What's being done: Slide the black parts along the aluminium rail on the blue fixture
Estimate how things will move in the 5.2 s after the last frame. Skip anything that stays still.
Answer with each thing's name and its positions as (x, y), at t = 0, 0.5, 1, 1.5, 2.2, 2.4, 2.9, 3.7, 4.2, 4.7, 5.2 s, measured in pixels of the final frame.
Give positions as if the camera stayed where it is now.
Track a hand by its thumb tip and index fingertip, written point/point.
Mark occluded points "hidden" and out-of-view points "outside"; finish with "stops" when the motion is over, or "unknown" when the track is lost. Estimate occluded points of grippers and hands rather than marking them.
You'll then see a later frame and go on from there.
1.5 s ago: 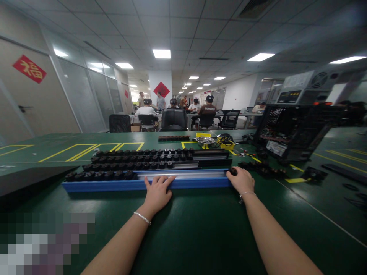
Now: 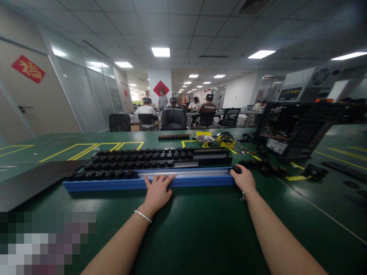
black plastic clip: (238, 170) (239, 169) (241, 169) (242, 169) (245, 169) (247, 169) (250, 169) (258, 171) (259, 170) (265, 168) hidden
right hand: (232, 170)/(235, 166) (233, 170)/(236, 166) (236, 170)/(239, 165) (237, 170)/(242, 166) (239, 170)/(243, 168) (241, 169)/(245, 168) (243, 169)/(247, 168) (252, 170)/(256, 169) (255, 171)/(260, 169) (259, 168)/(267, 164) (229, 171)/(225, 169)

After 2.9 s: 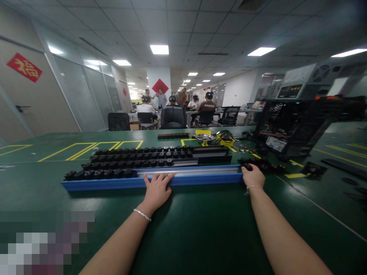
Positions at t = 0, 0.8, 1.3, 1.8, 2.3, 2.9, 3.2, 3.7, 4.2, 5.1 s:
black plastic clip: (249, 167) (258, 169) (258, 168) (264, 166) hidden hidden hidden hidden hidden hidden
black plastic clip: (130, 173) (130, 173) (130, 173) (130, 173) (130, 173) hidden hidden hidden (125, 178) (125, 179)
left hand: (168, 187)/(174, 173) (168, 187)/(174, 174) (168, 187)/(174, 174) (171, 182)/(175, 175) (170, 183)/(174, 181) (139, 181)/(134, 172) (139, 181)/(131, 173) (139, 180)/(128, 174) (138, 180)/(128, 175) (138, 181)/(133, 177)
right hand: (243, 167)/(246, 165) (251, 168)/(255, 167) (254, 169)/(260, 167) (259, 166)/(266, 162) (228, 169)/(225, 167) (229, 172)/(226, 169) stops

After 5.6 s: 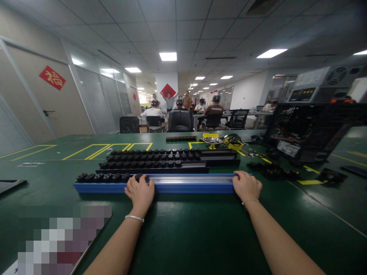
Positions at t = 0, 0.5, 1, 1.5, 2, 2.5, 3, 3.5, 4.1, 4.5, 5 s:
black plastic clip: (139, 177) (142, 177) (144, 178) (145, 178) (147, 178) (148, 178) (149, 178) (149, 177) (151, 177) stops
left hand: (149, 180)/(145, 176) (152, 180)/(148, 176) (153, 180)/(149, 175) (154, 181)/(150, 177) (155, 181)/(153, 176) (156, 181)/(154, 177) (156, 181)/(155, 177) (157, 181)/(156, 177) stops

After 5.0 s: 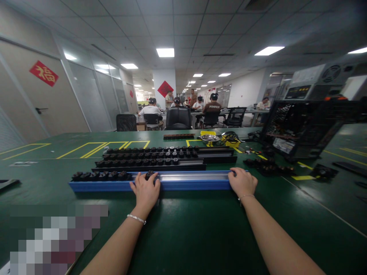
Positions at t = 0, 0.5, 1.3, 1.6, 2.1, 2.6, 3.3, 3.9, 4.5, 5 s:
black plastic clip: (150, 175) (152, 175) (154, 175) (154, 175) (156, 175) (157, 175) (159, 175) (160, 175) (161, 175) (163, 175)
left hand: (156, 179)/(156, 175) (157, 180)/(159, 176) (157, 180)/(159, 172) (156, 180)/(149, 170) (157, 179)/(151, 171) (157, 179)/(153, 172) (157, 179)/(155, 174) (158, 179)/(156, 174) (158, 179)/(157, 175) (158, 180)/(159, 177)

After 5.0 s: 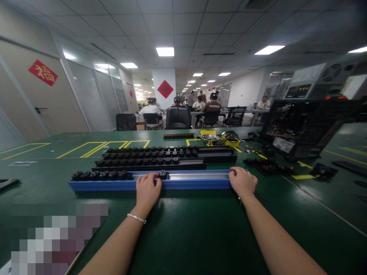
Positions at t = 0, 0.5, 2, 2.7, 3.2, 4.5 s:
black plastic clip: (163, 174) (164, 174) (168, 174) (169, 174) (171, 174) (174, 175)
left hand: (158, 179)/(159, 176) (159, 180)/(160, 176) (162, 182)/(164, 179) (163, 183)/(165, 179) (164, 184)/(167, 179) (168, 186)/(171, 179)
right hand: (233, 172)/(230, 170) (234, 172)/(230, 170) (233, 172)/(230, 170) (233, 172)/(230, 170) (234, 172)/(231, 170) (196, 177)/(192, 171)

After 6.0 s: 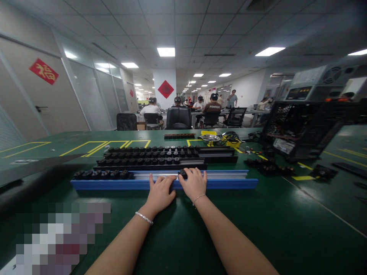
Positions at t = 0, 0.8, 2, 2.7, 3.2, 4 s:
black plastic clip: (183, 174) (185, 174) (188, 174) (189, 174) stops
right hand: (181, 175)/(184, 171) (185, 175)/(186, 171) (187, 175)/(189, 171) (188, 175)/(190, 172) (190, 175)/(191, 171) (191, 176)/(191, 166)

